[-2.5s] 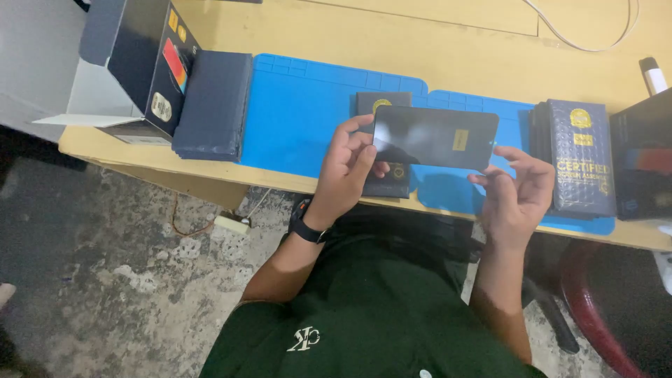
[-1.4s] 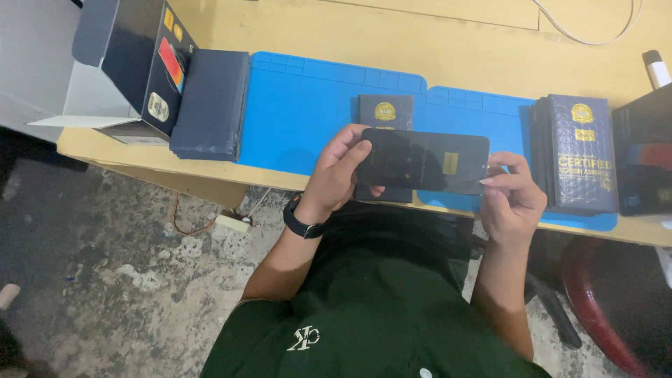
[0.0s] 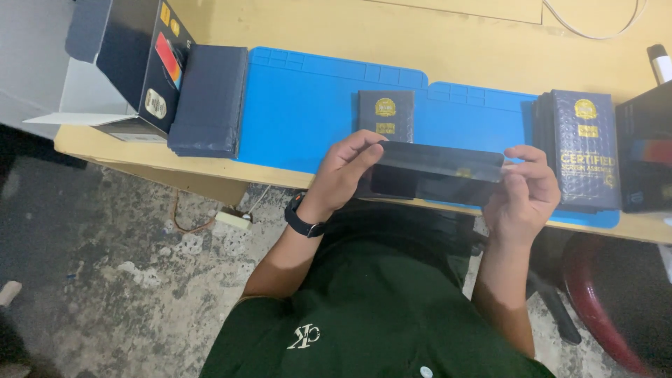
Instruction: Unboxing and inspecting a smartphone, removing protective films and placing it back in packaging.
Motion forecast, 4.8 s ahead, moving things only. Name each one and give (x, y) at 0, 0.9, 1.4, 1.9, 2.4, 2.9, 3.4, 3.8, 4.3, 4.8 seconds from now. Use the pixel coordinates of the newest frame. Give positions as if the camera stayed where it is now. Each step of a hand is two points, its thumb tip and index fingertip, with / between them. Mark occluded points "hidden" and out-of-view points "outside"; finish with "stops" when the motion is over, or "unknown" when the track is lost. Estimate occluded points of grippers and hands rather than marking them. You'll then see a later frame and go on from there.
black phone screen with yellow sticker: (437, 173) (432, 175) (434, 141) (435, 125) (434, 123) (444, 134) (447, 142) (450, 146) (446, 139) (444, 138)
left hand: (379, 148)/(391, 149) (386, 154)/(398, 153) (383, 151)/(388, 142) (385, 157)/(385, 145) (383, 157)/(378, 137) (402, 178)/(399, 142) (406, 184)/(407, 156) (405, 184)/(410, 160) (405, 182)/(406, 148) (417, 200)/(424, 154)
right hand: (511, 168)/(508, 173) (521, 186)/(519, 192) (519, 183)/(529, 172) (401, 212)/(410, 140) (478, 162)/(483, 118) (439, 154)/(425, 148) (483, 151)/(456, 123) (501, 143)/(468, 116) (460, 153)/(477, 115) (444, 161)/(465, 116)

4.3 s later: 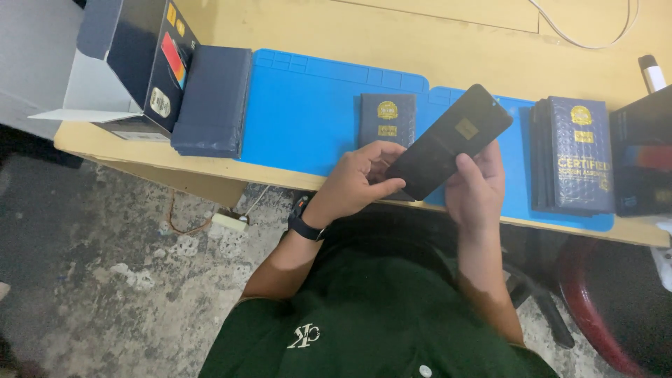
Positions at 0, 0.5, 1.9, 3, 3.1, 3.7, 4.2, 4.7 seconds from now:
black phone screen with yellow sticker: (448, 142) (446, 141) (427, 127) (509, 144) (514, 146) (505, 149) (503, 149) (481, 126)
navy bubble pouch with gold print: (387, 136) (387, 136) (387, 136) (391, 139) (392, 121) (347, 142) (353, 141) (357, 151)
left hand: (408, 184)/(409, 151) (420, 202)/(427, 157) (408, 198)/(418, 147) (392, 187)/(409, 172) (359, 171)/(376, 147) (381, 160)/(381, 149) (395, 182)/(427, 151) (414, 196)/(422, 171)
right hand: (461, 157)/(478, 119) (446, 163)/(466, 120) (420, 188)/(427, 140) (502, 162)/(505, 142) (511, 161)/(517, 140) (497, 164)/(498, 151) (497, 166)/(500, 160) (479, 145)/(483, 121)

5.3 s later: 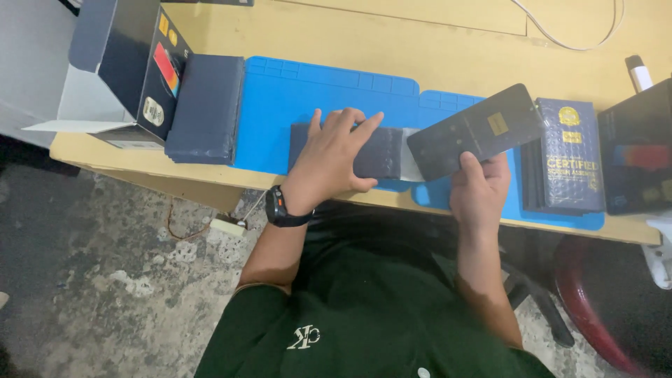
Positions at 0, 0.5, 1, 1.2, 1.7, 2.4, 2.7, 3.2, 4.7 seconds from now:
black phone screen with yellow sticker: (474, 132) (481, 132) (456, 150) (463, 146) hidden hidden hidden hidden hidden
navy bubble pouch with gold print: (355, 151) (379, 154) (387, 158) (387, 156) (398, 158) (399, 195) (396, 192) (438, 186) (613, 127)
left hand: (371, 181)/(382, 116) (411, 185)/(415, 119) (418, 188)/(426, 120) (417, 186)/(419, 120) (427, 189)/(425, 115) (408, 164)/(419, 147) (405, 161)/(407, 151) (412, 172)/(397, 164) (397, 201)/(400, 179)
right hand: (467, 153)/(475, 127) (482, 166)/(478, 154) (450, 172)/(476, 123) (490, 169)/(497, 135) (458, 176)/(504, 130) (439, 172)/(432, 163) (435, 170)/(427, 157) (474, 221)/(420, 187) (540, 171)/(594, 140)

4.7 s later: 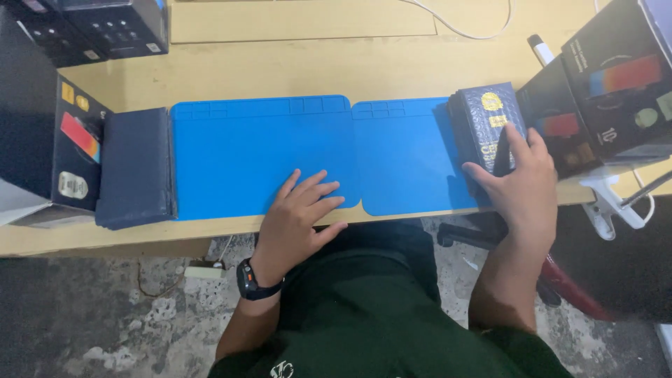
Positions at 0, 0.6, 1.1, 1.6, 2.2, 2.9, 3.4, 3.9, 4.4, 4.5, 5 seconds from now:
navy bubble pouch with gold print: (496, 128) (461, 226) stops
navy bubble pouch with gold print: (134, 166) (134, 166) (275, 81) (269, 92) (366, 214) (373, 206) (359, 197) (353, 212) (394, 185) (400, 178) (369, 178)
left hand: (346, 223)/(343, 200) (327, 171)/(340, 166) (307, 124)/(279, 85) (290, 134)/(268, 119) (350, 250)/(349, 220) (328, 226)/(331, 206) (300, 209)/(303, 194) (307, 205)/(295, 177) (368, 257)/(361, 197) (379, 258)/(379, 207) (315, 225)/(334, 201)
right hand: (470, 164)/(510, 125) (451, 241)/(453, 218) (467, 238)/(468, 227) (465, 227)/(464, 219) (425, 227)/(436, 175) (401, 208)/(401, 203) (402, 205)/(416, 191) (395, 229)/(404, 226) (397, 209)/(390, 180) (394, 205)/(400, 162) (413, 192)/(420, 177)

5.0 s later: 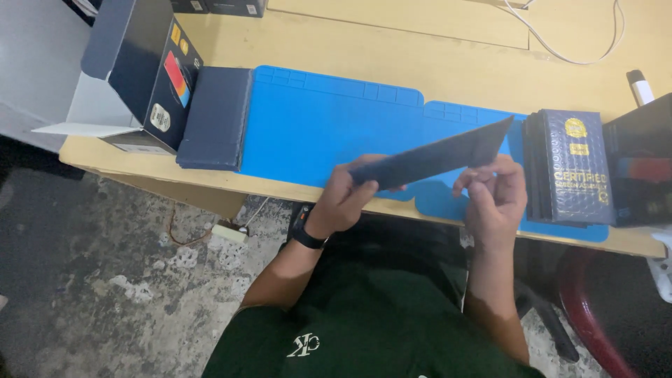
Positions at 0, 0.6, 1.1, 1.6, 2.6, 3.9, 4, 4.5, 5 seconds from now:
navy bubble pouch with gold print: (433, 158) (414, 155) (404, 148) (404, 145) (409, 149) (409, 167) (409, 166) (410, 171) (412, 175)
left hand: (377, 185)/(400, 167) (377, 156)/(371, 114) (367, 151)/(356, 109) (368, 150)/(359, 110) (375, 154)/(365, 113) (376, 172)/(364, 123) (383, 178)/(374, 126) (390, 195)/(376, 131) (389, 193)/(382, 144)
right hand: (474, 181)/(484, 168) (422, 201)/(453, 139) (432, 184)/(448, 153) (435, 179)/(446, 149) (494, 169)/(494, 171) (464, 174)/(464, 172) (468, 179)/(463, 181) (457, 176)/(451, 178) (443, 183)/(448, 181)

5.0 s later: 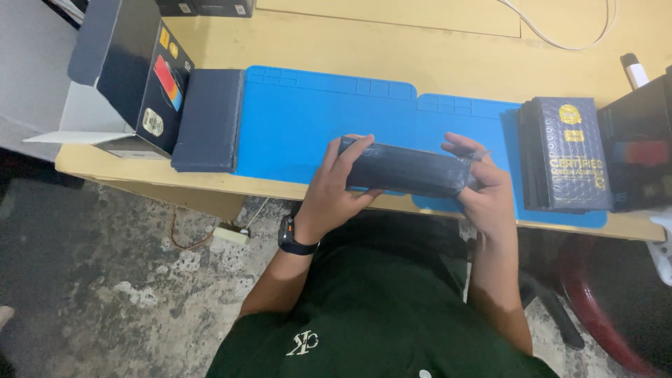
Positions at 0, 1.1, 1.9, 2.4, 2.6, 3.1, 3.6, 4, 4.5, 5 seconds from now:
black phone screen with yellow sticker: hidden (457, 161) (452, 161) (425, 155) (425, 158) (422, 157) (416, 148) (408, 141) (402, 145) (404, 145)
navy bubble pouch with gold print: (404, 168) (234, 136) (325, 133) stops
black phone screen with yellow sticker: hidden (457, 161) (452, 161) (425, 155) (425, 158) (422, 157) (416, 148) (408, 141) (402, 145) (404, 145)
clear protective film: hidden hidden hidden hidden hidden hidden (440, 159) (407, 174) (405, 186) (406, 186)
left hand: (383, 188)/(373, 139) (227, 152)/(212, 138) (371, 195)/(368, 167) (370, 174)/(374, 163) (373, 184)/(379, 161) (367, 183)/(372, 163) (360, 163)/(358, 135) (349, 158)/(345, 127) stops
right hand: (437, 175)/(441, 173) (504, 151)/(509, 163) (500, 156)/(505, 164) (477, 163)/(480, 156) (487, 168)/(489, 161) (483, 164)/(484, 167) (458, 184)/(464, 187) stops

